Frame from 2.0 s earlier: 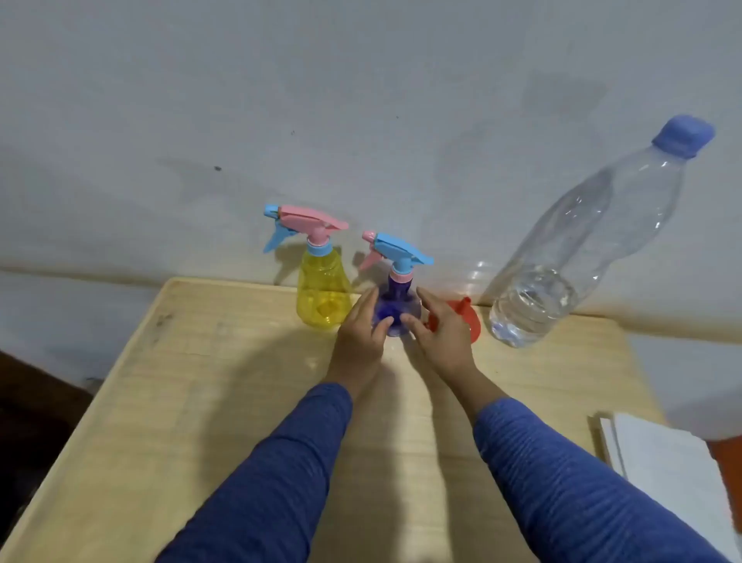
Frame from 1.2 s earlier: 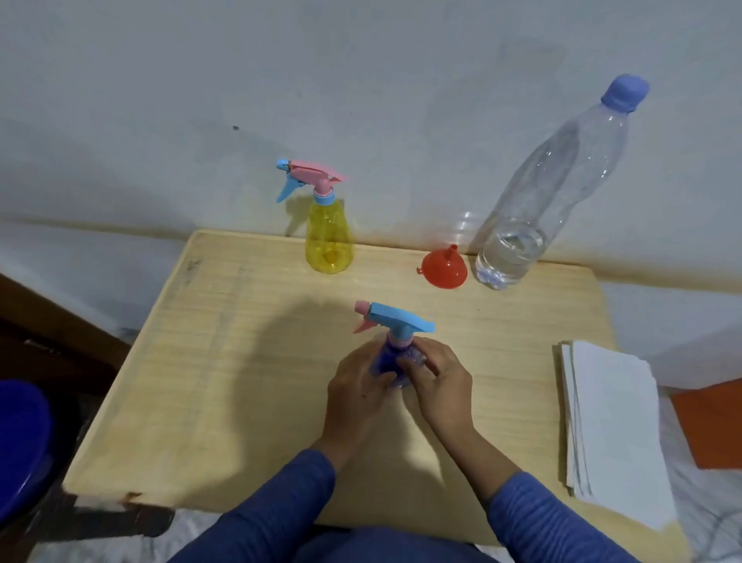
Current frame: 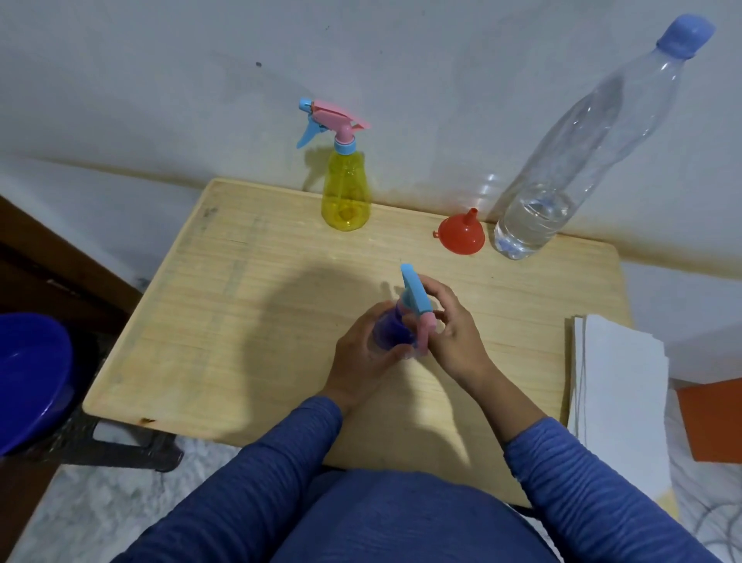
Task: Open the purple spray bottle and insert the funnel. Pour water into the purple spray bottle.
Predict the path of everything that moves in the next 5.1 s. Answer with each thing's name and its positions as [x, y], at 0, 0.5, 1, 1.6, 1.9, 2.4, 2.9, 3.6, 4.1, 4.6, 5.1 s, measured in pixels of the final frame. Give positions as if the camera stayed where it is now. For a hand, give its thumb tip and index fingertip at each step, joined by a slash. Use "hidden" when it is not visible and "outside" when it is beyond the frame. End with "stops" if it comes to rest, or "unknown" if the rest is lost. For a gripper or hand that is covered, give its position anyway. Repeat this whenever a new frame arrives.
blue spray nozzle with pink trigger: [416, 295] [414, 294] [429, 262] [441, 199] [442, 286] [450, 281] stops
red funnel: [461, 232] [461, 232] [461, 232] [461, 232] [461, 232] [461, 232] [452, 228] [476, 232] [421, 273] [413, 288] [418, 291]
left hand: [414, 346]/[395, 304] [411, 345]/[395, 304] [414, 344]/[396, 304] [416, 348]/[400, 307] [416, 348]/[396, 306] [416, 344]/[393, 302] [412, 345]/[390, 302] [419, 347]/[401, 302] [420, 348]/[399, 310] [422, 353]/[401, 306] [357, 306]/[350, 287]
right hand: [399, 314]/[407, 284] [405, 315]/[403, 283] [415, 283]/[417, 264] [441, 223]/[445, 223] [446, 301]/[454, 298] [449, 243]/[493, 225] [438, 242]/[469, 219] [493, 233]/[499, 202] [432, 295]/[427, 270] [425, 326]/[420, 305] [476, 276]/[484, 263]

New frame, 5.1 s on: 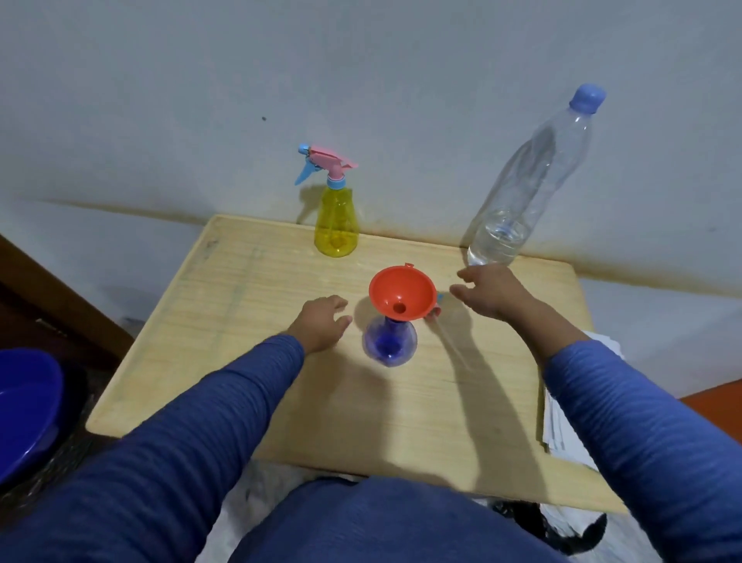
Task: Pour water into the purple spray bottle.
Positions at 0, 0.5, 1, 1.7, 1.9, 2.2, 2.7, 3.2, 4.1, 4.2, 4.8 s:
large clear plastic water bottle: [530, 186] [530, 186] [530, 178] [529, 229] [530, 248] [532, 249] [533, 253] [541, 251] [491, 255] [497, 263] [527, 299]
blue bottle cap: [588, 98] [588, 98] [589, 92] [590, 151] [606, 159] [610, 155] [553, 318] [498, 367] stops
left hand: [349, 318]/[343, 302] [435, 189]/[423, 172] [580, 141]/[558, 112] [561, 222]/[571, 166] [566, 235]/[581, 184] [566, 236]/[579, 173] [555, 238]/[567, 174] [564, 233]/[564, 170] [362, 322]/[341, 291] [385, 347]/[355, 308] [405, 347]/[381, 315]
right hand: [452, 284]/[459, 275] [531, 217]/[553, 209] [575, 98]/[602, 90] [579, 162]/[582, 143] [576, 165]/[582, 143] [591, 167]/[598, 126] [543, 318]/[564, 302] [505, 347]/[541, 326] [462, 267]/[462, 177] [469, 279]/[455, 192] [501, 321]/[455, 254]

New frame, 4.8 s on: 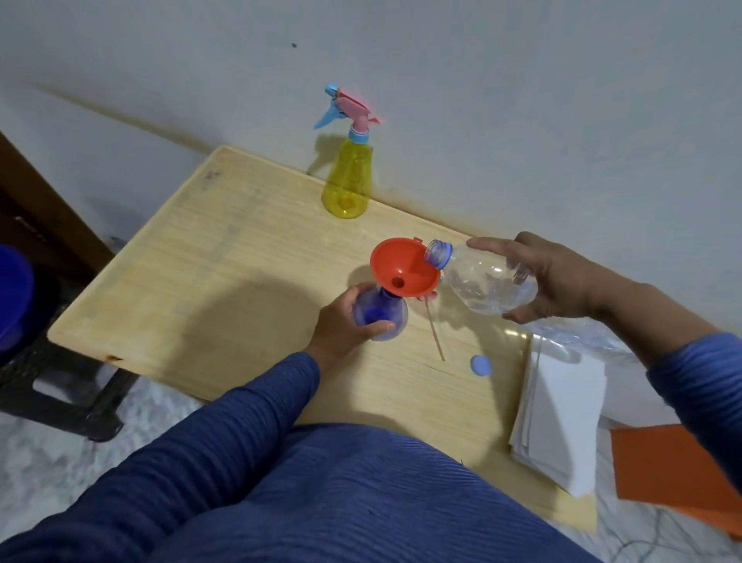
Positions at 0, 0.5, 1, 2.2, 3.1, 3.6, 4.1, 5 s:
red funnel: [405, 267] [405, 267] [405, 267] [405, 267] [405, 267] [405, 267] [405, 267] [415, 247]
large clear plastic water bottle: [533, 302] [545, 298] [554, 287] [568, 279] [578, 249] [576, 264] [584, 261] [584, 261]
right hand: [500, 319]/[470, 239] [513, 316]/[475, 243] [525, 308]/[480, 239] [530, 301]/[478, 239] [538, 251]/[637, 173] [535, 258]/[669, 241] [504, 297]/[552, 278] [437, 268]/[434, 256]

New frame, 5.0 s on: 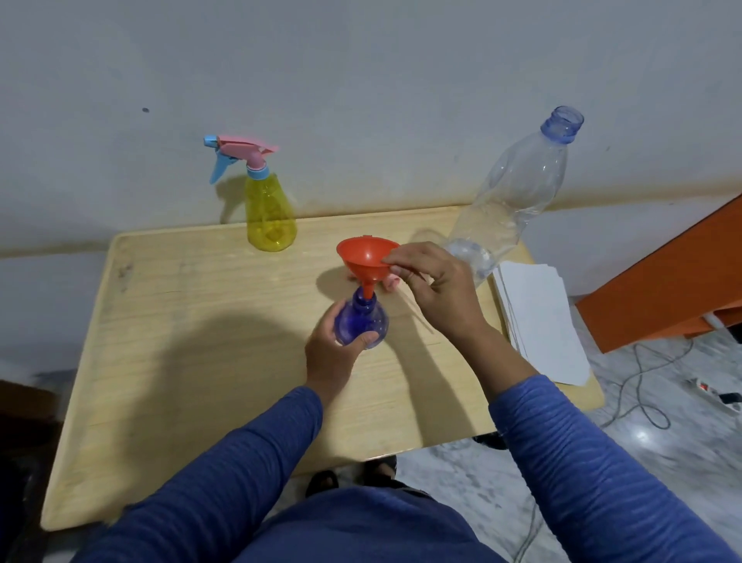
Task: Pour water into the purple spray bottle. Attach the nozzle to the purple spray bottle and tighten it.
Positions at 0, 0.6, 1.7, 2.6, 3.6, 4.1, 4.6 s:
blue spray nozzle with pink trigger: [390, 280] [390, 280] [389, 196] [373, 257] [362, 275] [374, 272] [373, 273]
red funnel: [368, 259] [339, 271] stops
left hand: [375, 335]/[348, 303] [380, 329]/[351, 299] [383, 330]/[349, 301] [388, 328]/[358, 295] [383, 326]/[347, 300] [379, 326]/[346, 304] [377, 325]/[345, 303]
right hand: [396, 267]/[387, 257] [356, 261]/[347, 258] [402, 216]/[408, 170] [367, 279]/[373, 244] [369, 302]/[354, 258] [359, 304]/[360, 263] [366, 304]/[361, 266]

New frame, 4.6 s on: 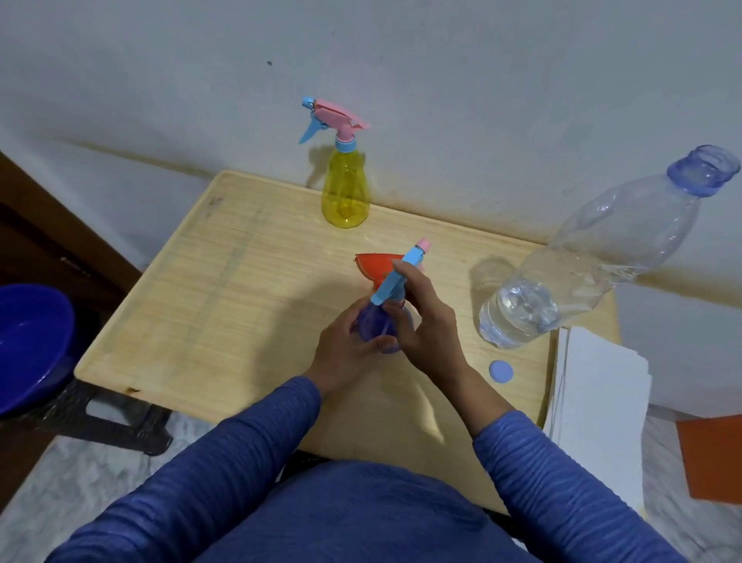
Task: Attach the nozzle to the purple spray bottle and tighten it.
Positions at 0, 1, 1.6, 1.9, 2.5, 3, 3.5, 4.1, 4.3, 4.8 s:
purple spray bottle: [379, 324] [376, 323] [377, 322] [378, 313] [396, 365] [395, 365] [396, 366] [376, 337] [375, 338] [373, 326]
blue spray nozzle with pink trigger: [399, 274] [400, 275] [394, 271] [412, 223] [365, 283] [365, 282] [367, 277] [376, 286] [381, 295] [390, 280]
left hand: [397, 334]/[378, 300] [396, 334]/[377, 302] [393, 337]/[378, 297] [318, 334]/[308, 314] [259, 340]/[234, 320] [258, 339]/[233, 321] [258, 340]/[233, 321] [373, 350]/[369, 310] [376, 348]/[373, 311] [373, 336]/[376, 297]
right hand: [386, 305]/[395, 265] [382, 303]/[385, 258] [378, 296]/[406, 240] [392, 242]/[415, 189] [368, 271]/[350, 276] [368, 277]/[357, 276] [372, 274]/[359, 269] [375, 302]/[384, 255] [385, 327]/[406, 283] [383, 344]/[403, 312]

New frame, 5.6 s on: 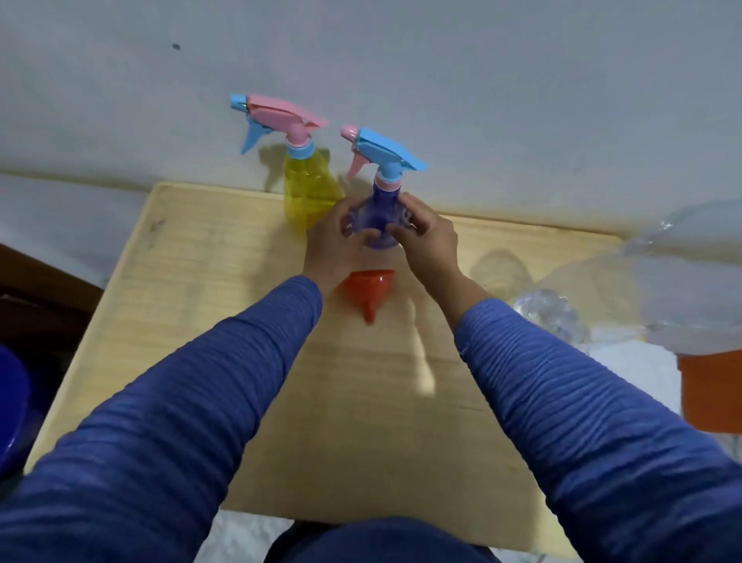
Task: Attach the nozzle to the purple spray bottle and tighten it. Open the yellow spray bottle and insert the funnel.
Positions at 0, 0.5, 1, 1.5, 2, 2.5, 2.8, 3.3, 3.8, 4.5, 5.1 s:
yellow spray bottle: [311, 193] [311, 193] [311, 193] [311, 193] [308, 198] [314, 267] [359, 349] [367, 364] [370, 365] [367, 367] [373, 365]
pink spray nozzle with blue trigger: [279, 117] [279, 117] [279, 117] [279, 117] [278, 122] [281, 168] [337, 298] [354, 375] [362, 387] [374, 386] [402, 368]
left hand: [382, 233]/[372, 203] [378, 234]/[369, 204] [365, 234]/[347, 227] [281, 226]/[272, 222] [297, 205]/[287, 175] [313, 289]/[293, 234] [360, 377]/[342, 324] [369, 395]/[356, 342] [371, 393]/[352, 341] stops
right hand: [390, 233]/[397, 197] [391, 230]/[394, 193] [417, 247]/[426, 243] [337, 225]/[353, 220] [302, 196]/[326, 167] [306, 264]/[332, 229] [358, 362]/[384, 323] [358, 365]/[417, 331] [361, 368]/[381, 302] [370, 373]/[379, 295] [393, 349]/[390, 284]

